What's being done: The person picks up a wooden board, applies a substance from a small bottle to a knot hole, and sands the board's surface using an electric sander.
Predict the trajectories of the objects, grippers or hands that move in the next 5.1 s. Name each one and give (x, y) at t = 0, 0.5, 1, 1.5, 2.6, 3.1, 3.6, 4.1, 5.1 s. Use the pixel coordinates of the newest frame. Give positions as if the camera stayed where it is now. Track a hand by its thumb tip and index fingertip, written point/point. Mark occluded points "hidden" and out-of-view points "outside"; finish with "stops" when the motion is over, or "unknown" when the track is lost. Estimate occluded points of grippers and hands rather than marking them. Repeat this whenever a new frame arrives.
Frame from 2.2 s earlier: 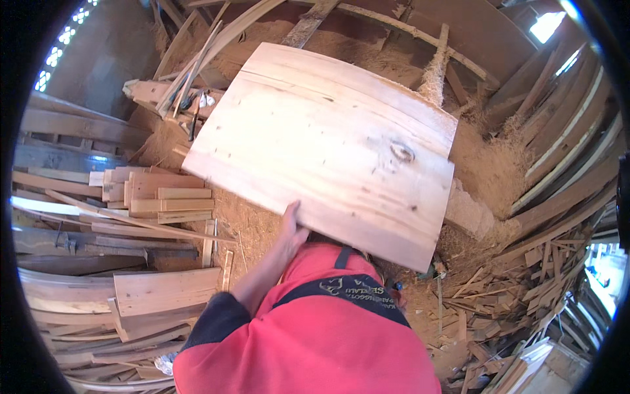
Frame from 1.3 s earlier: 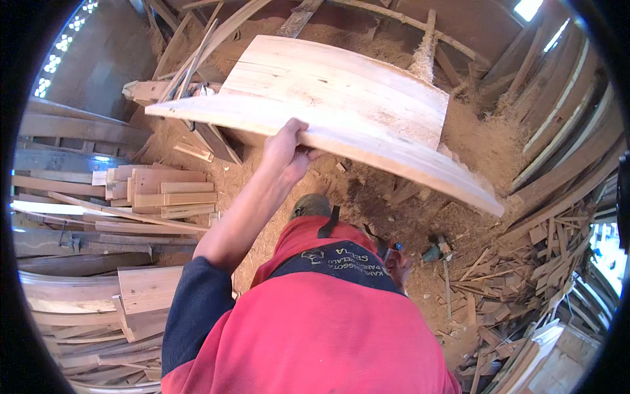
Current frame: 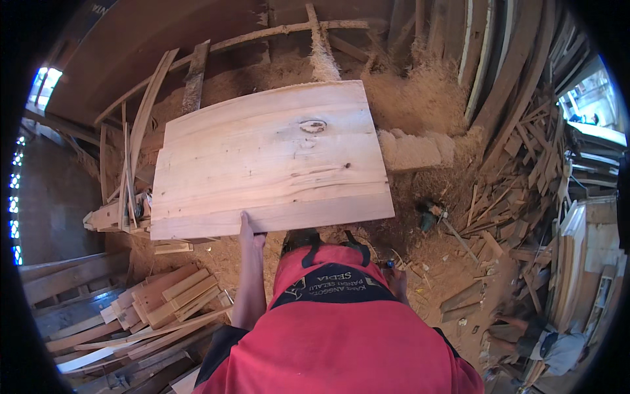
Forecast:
orange electric planer/sander: (390, 273) (389, 269) (388, 204) (364, 153) (326, 152) (328, 152) (334, 152) (333, 151) (297, 152)
small white glue bottle: hidden hidden hidden (154, 197) (154, 197) (154, 197) (154, 197) (154, 193) (204, 167)
small white glue bottle with red label: (150, 204) (150, 204) (150, 204) (150, 204) (155, 201) (137, 193) (157, 207) (149, 205) (149, 205)
left hand: (241, 211)/(250, 209) (261, 198)/(262, 201) (258, 190)/(239, 163) (259, 189)/(241, 162) (161, 205)/(158, 206) (137, 197)/(139, 198) (158, 207)/(159, 212) (166, 195)/(159, 199) (154, 167)/(156, 167)
right hand: (392, 274)/(394, 269) (396, 263)/(399, 264) (398, 192)/(395, 195) (368, 160)/(373, 152) (326, 157)/(328, 148) (327, 157)/(328, 151) (337, 155)/(335, 147) (333, 155)/(333, 148) (216, 177)/(219, 171)

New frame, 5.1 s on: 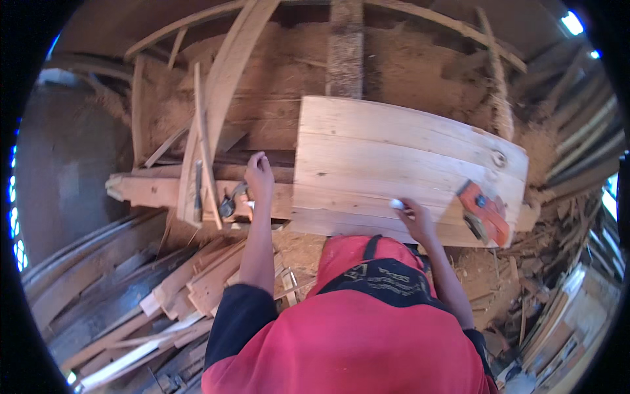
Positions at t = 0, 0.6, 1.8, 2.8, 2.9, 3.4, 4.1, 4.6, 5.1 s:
small white glue bottle: (397, 204) (429, 217) (533, 233) (530, 237) (531, 236) (527, 231) (531, 235) (527, 234) (525, 219)
left hand: (269, 156)/(270, 155) (266, 174)/(262, 170) (483, 153)/(478, 132) (484, 167)/(492, 147) (484, 164)/(491, 143) (485, 162)/(494, 147) (484, 138)/(492, 127) (487, 163)/(493, 155) (472, 87)/(467, 70)
right hand: (399, 212)/(398, 201) (424, 226)/(426, 216) (518, 238)/(520, 231) (519, 242)/(520, 238) (519, 240)/(520, 236) (512, 235)/(513, 230) (513, 236)/(514, 231) (512, 236)/(513, 232) (512, 226)/(513, 220)

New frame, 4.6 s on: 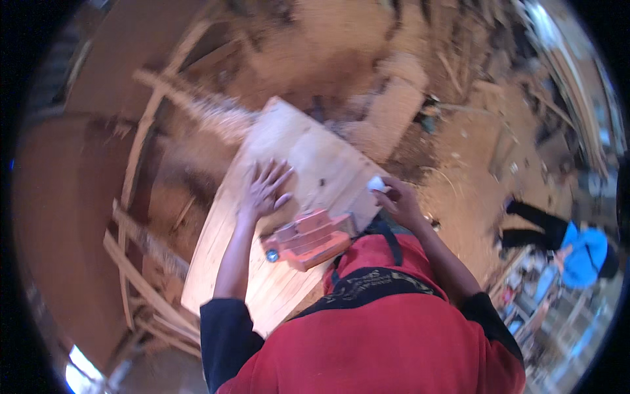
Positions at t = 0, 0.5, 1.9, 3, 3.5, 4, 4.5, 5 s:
small white glue bottle: (376, 184) (351, 180) (262, 184) (260, 187) (261, 186) (262, 183) (265, 179) (270, 174)
left hand: (269, 180)/(265, 161) (181, 180)/(165, 181) unknown
right hand: (373, 194)/(374, 180) (356, 191)/(354, 178) (262, 188)/(266, 181) (262, 190)/(265, 183) (262, 190)/(266, 183) (262, 186)/(267, 179) (265, 183)/(270, 176) (270, 177)/(276, 173)

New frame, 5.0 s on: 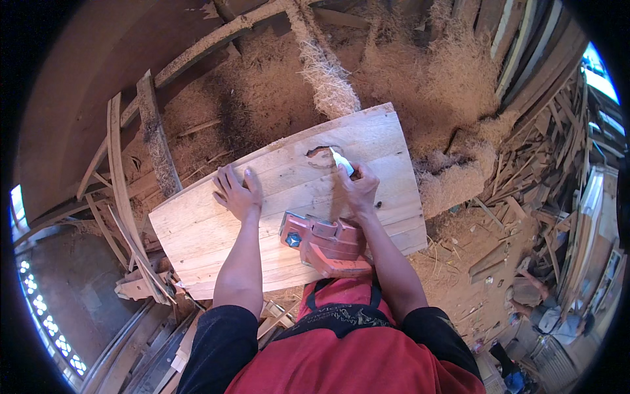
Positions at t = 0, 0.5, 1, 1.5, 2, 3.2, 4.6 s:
small white glue bottle: (343, 164) (349, 165) (353, 167) (353, 176) (352, 176) (344, 179) (333, 179)
right hand: (342, 167)/(347, 167) (348, 168)/(353, 168) (352, 170)/(358, 170) (353, 179)/(359, 180) (353, 179)/(358, 180) (345, 182)/(352, 182) (334, 181)/(338, 179)

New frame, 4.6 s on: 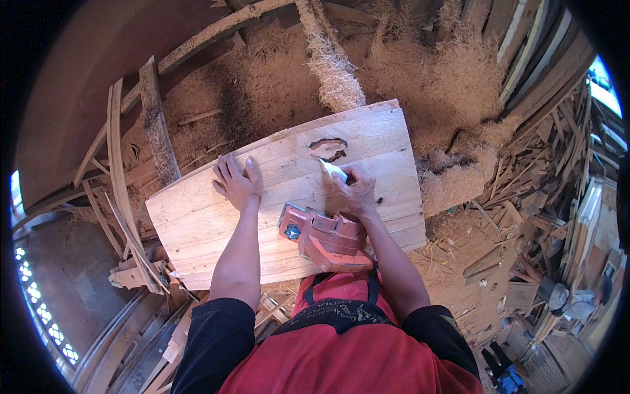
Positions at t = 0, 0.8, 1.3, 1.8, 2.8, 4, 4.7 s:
small white glue bottle: (335, 172) (332, 170) (330, 169) (328, 168) (341, 163) (342, 162) (346, 162)
right hand: (336, 175)/(340, 172) (332, 173)/(337, 171) (331, 172)/(335, 170) (329, 172)/(334, 170) (342, 168)/(348, 168) (343, 164)/(349, 166) (345, 164)/(351, 167)

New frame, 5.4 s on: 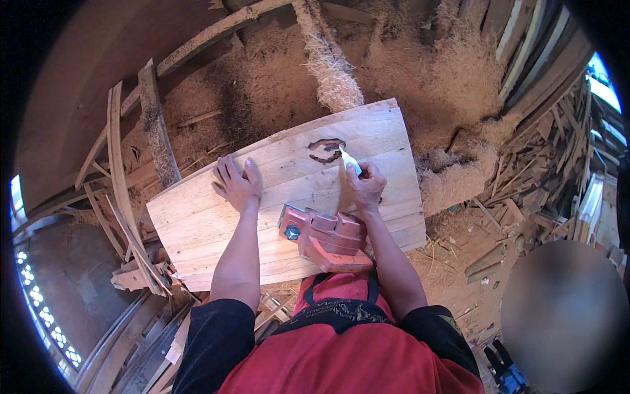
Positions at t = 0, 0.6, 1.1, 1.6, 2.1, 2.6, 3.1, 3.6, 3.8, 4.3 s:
orange electric planer/sander: (325, 238) (325, 238) (325, 238) (325, 238) (325, 238) (325, 238) (325, 238) (325, 236) (321, 228) (429, 201)
small white glue bottle: (350, 163) (419, 177) (369, 241) (267, 290) (183, 265) (179, 263) stops
left hand: (250, 162)/(228, 156) (253, 159)/(229, 153) (262, 228)/(262, 215) (280, 282)/(271, 268) (197, 255)/(190, 253) (194, 263)/(186, 255) (193, 234)/(190, 232) (170, 241)/(168, 239) (162, 263)/(161, 260) (258, 268)/(252, 263)
right hand: (350, 165)/(355, 168) (417, 183)/(419, 178) (371, 241)/(373, 227) (284, 277)/(277, 266) (257, 253)/(256, 240) (272, 259)/(274, 250) (323, 282)/(329, 278) (353, 253)/(367, 240) (341, 250)/(351, 231) (438, 215)/(446, 203)

